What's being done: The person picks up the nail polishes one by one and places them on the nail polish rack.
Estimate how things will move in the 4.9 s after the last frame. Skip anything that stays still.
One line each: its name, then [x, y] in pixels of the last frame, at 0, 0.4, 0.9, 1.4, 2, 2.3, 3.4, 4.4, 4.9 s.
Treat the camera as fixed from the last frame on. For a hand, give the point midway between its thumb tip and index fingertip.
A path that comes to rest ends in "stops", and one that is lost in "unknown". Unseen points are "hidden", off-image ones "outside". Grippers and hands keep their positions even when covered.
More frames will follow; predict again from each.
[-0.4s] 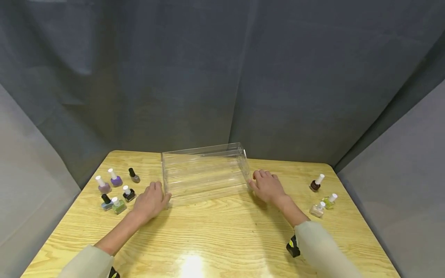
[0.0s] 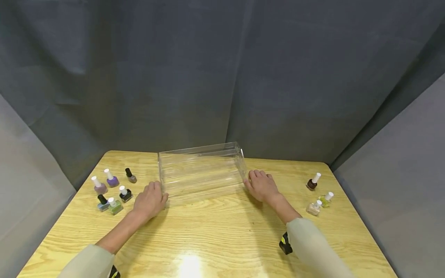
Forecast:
clear acrylic tiered rack: [202, 174] [202, 174] [203, 174] [206, 172] [215, 171] [221, 172] [230, 174] stops
left hand: [172, 192] [170, 192] [170, 192] [172, 190] [180, 185] [186, 184] [195, 184] stops
right hand: [254, 181] [253, 179] [254, 178] [258, 180] [268, 185] [273, 188] [281, 191] [308, 186] [324, 198]

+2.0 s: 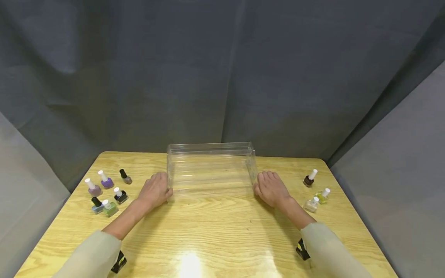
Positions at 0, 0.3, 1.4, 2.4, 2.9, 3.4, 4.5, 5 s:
clear acrylic tiered rack: [211, 170] [218, 171] [227, 173] stops
beige nail polish with white cap: [311, 205] [311, 205] [311, 205] [311, 205] [311, 205] [310, 205] [291, 186] [261, 165]
left hand: [177, 185] [182, 184] [192, 184] stops
right hand: [265, 183] [270, 185] [278, 188] [305, 183] [321, 195] [315, 199] [295, 181] [266, 162]

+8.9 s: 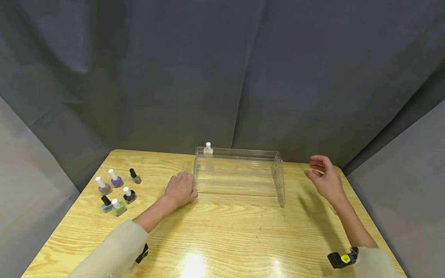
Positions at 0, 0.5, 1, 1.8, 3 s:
yellow nail polish with white cap: [339, 206] [339, 206] [339, 206] [331, 184] [255, 146]
right hand: [312, 164] [343, 186] [340, 198] [333, 180] [260, 144]

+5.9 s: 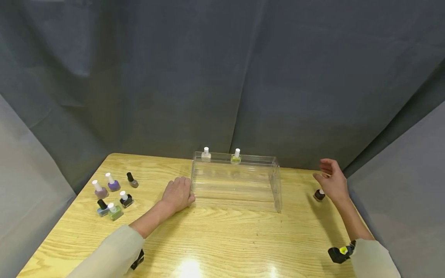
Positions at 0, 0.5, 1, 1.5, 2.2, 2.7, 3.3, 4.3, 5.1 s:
dark maroon nail polish with white cap: [320, 195] [320, 195] [320, 192] [321, 193] [311, 176] [292, 157] [271, 152] [264, 157] [264, 158]
right hand: [321, 165] [327, 185] [324, 188] [323, 189] [315, 172] [296, 155] [275, 151] [268, 155] [278, 156]

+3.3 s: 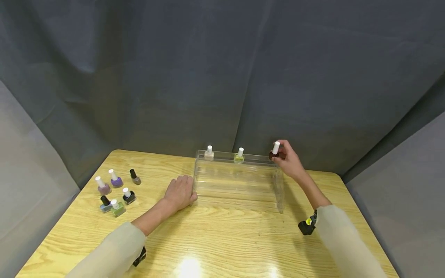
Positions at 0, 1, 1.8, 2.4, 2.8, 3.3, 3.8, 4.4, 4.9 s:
dark maroon nail polish with white cap: [275, 152] [267, 157] stops
left hand: [200, 190] [200, 190] [199, 190] [200, 190] [200, 190] [198, 182] [154, 180] [131, 200] [132, 205]
right hand: [279, 151] [272, 155] [281, 156] [288, 193] [287, 201] stops

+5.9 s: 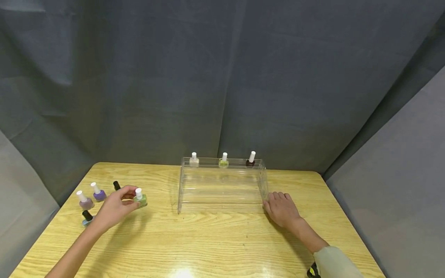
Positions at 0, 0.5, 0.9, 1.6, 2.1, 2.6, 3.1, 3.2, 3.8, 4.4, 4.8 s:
light green nail polish with white cap: [140, 197] [174, 172] [187, 169] [194, 173] stops
light blue nail polish with black cap: [88, 219] [88, 219] [88, 219] [88, 219] [88, 219] [88, 219] [88, 219] [88, 219] [86, 212] [122, 181] [159, 170]
left hand: [150, 195] [183, 171] [194, 167] [201, 171] [177, 171] [123, 189] [102, 209] [102, 212] [99, 209] [133, 180] [168, 168]

